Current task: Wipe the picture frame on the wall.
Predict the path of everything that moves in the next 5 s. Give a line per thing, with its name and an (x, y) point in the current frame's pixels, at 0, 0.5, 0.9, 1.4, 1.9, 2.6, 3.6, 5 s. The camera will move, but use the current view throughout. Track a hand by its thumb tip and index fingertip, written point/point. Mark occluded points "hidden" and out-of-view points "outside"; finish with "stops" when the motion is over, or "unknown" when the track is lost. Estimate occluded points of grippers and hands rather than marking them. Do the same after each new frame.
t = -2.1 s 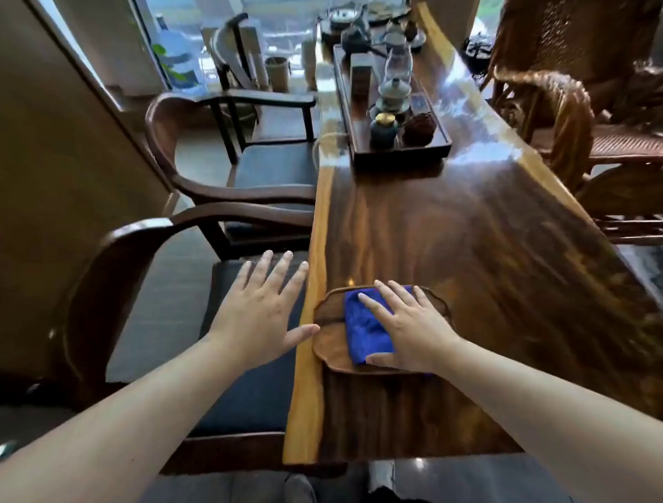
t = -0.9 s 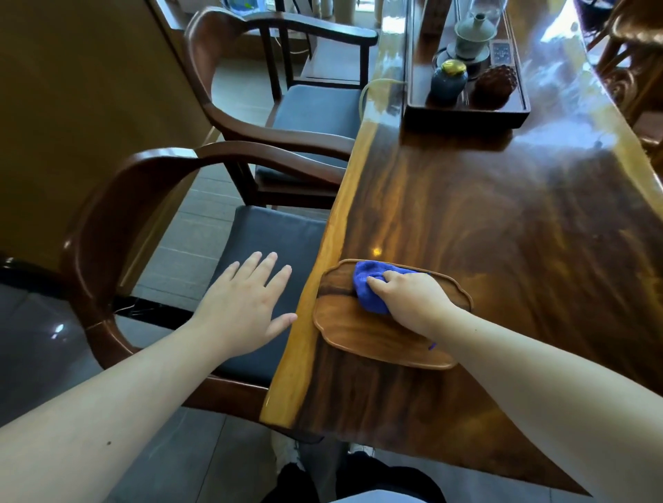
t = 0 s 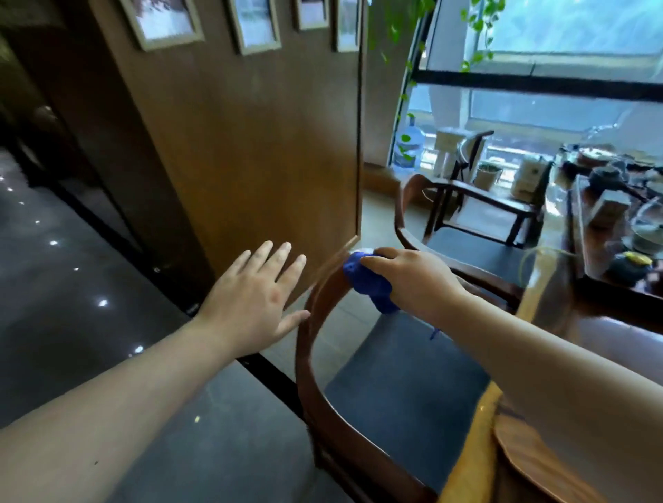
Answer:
blue cloth: (371, 280) (262, 238) (257, 178) (232, 107) (196, 24) outside outside outside
left hand: (312, 307)/(301, 251) (186, 254)/(181, 218) (197, 174)/(194, 137) (179, 86)/(172, 65) (146, 0)/outside outside outside outside
right hand: (389, 285)/(363, 262) (277, 234)/(252, 211) (267, 177)/(249, 158) (240, 108)/(225, 91) (207, 15)/outside outside (161, 5)/outside outside

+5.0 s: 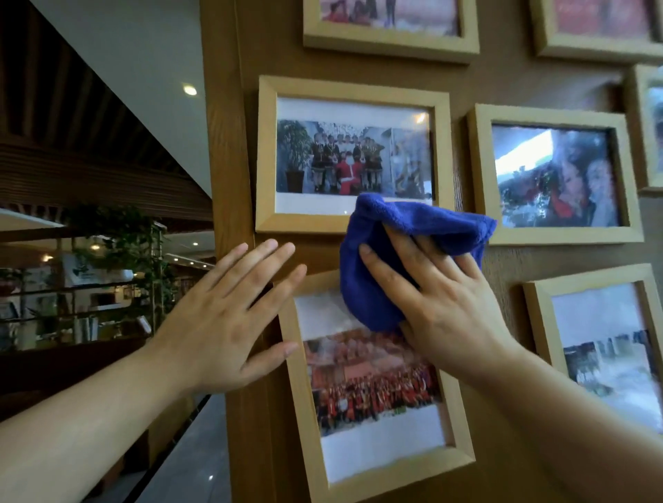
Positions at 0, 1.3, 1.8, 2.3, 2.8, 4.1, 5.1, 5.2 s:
blue cloth: (404, 254) (375, 132) (365, 161) (328, 167) (471, 189) (646, 375) (602, 341) (613, 332)
left hand: (298, 336)/(299, 262) (300, 230)/(265, 160) (303, 228)/(265, 161) (302, 229)/(264, 160) (305, 240)/(272, 175) (588, 384)/(555, 306) (567, 379)/(545, 294) (567, 380)/(544, 293)
right hand: (389, 295)/(371, 241) (369, 167)/(346, 123) (364, 195)/(340, 167) (327, 201)/(306, 173) (468, 220)/(442, 190) (662, 424)/(617, 360) (604, 378)/(574, 329) (607, 369)/(585, 317)

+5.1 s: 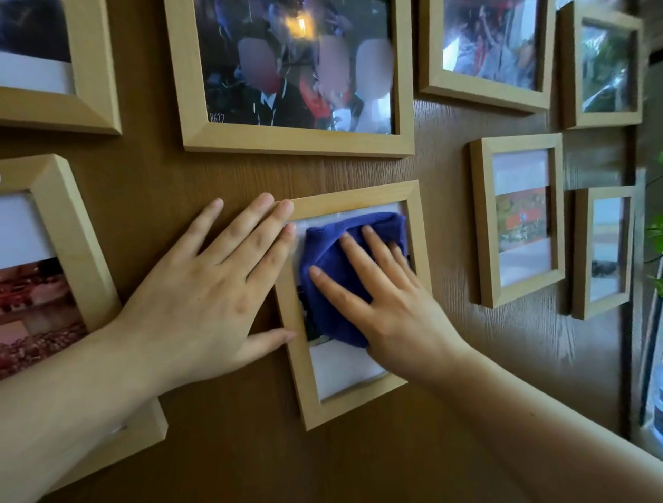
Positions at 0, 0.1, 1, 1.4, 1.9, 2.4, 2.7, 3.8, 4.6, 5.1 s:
blue cloth: (350, 273) (366, 262) (372, 284) (371, 332) (374, 285) (377, 217) (321, 46) (249, 35) (286, 74) (327, 87)
left hand: (294, 323)/(284, 219) (293, 324)/(283, 218) (308, 341)/(285, 218) (307, 343)/(287, 218) (309, 342)/(285, 218) (301, 283)/(273, 175) (256, 137)/(196, 21) (244, 133)/(169, 21) (245, 135)/(167, 12) (247, 134)/(166, 9)
right hand: (350, 313)/(320, 261) (360, 303)/(337, 247) (375, 315)/(351, 273) (377, 364)/(349, 333) (381, 314)/(350, 278) (381, 253)/(359, 211) (332, 105)/(295, 34) (253, 96)/(216, 5) (307, 127)/(266, 68) (347, 138)/(303, 85)

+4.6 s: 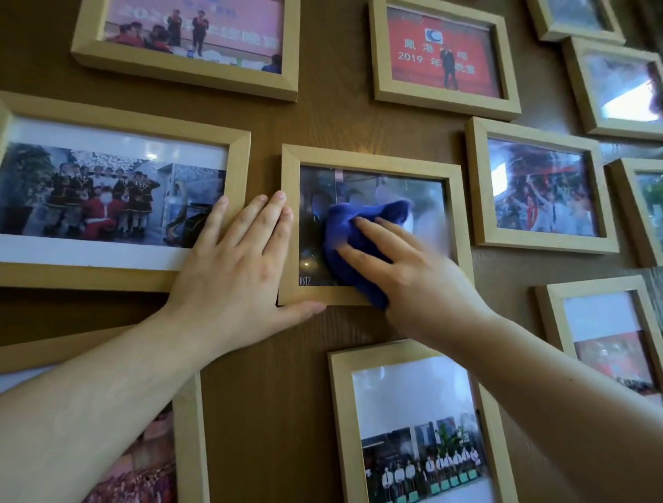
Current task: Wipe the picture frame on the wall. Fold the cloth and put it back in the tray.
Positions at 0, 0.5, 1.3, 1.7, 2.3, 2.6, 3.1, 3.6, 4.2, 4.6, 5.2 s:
blue cloth: (360, 247) (393, 253) (529, 332) hidden hidden hidden hidden hidden hidden hidden hidden
left hand: (326, 297)/(280, 210) (328, 296)/(280, 208) (429, 381)/(380, 251) outside unknown
right hand: (375, 285)/(345, 243) (410, 292)/(374, 252) (567, 370)/(510, 323) unknown

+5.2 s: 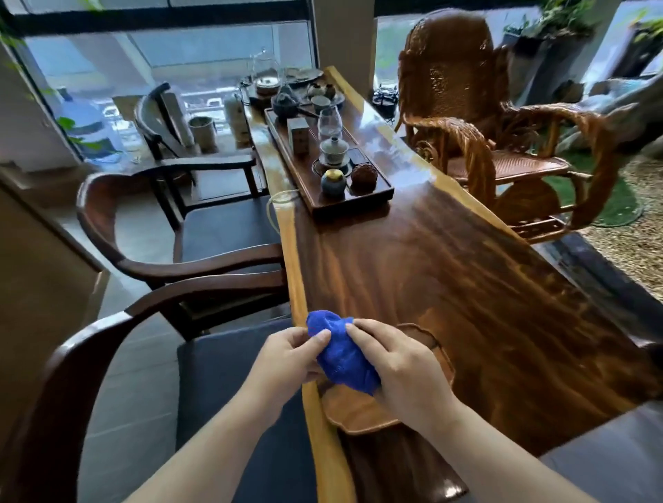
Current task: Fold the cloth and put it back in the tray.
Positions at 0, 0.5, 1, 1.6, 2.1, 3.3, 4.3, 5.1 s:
blue cloth: (343, 353) (356, 368) (393, 345) (374, 355) (377, 367) (393, 366) stops
left hand: (327, 332)/(335, 337) (361, 350)/(369, 340) (370, 354)/(375, 347) (363, 393)/(371, 385) (355, 382)/(344, 371) (364, 363)/(372, 355) (378, 354)/(382, 338) (389, 368)/(375, 336)
right hand: (359, 362)/(352, 324) (389, 358)/(385, 310) (422, 321)/(417, 315) (427, 368)/(407, 362) (405, 354)/(403, 348) (423, 357)/(425, 351) (414, 381)/(423, 381) (410, 351)/(422, 355)

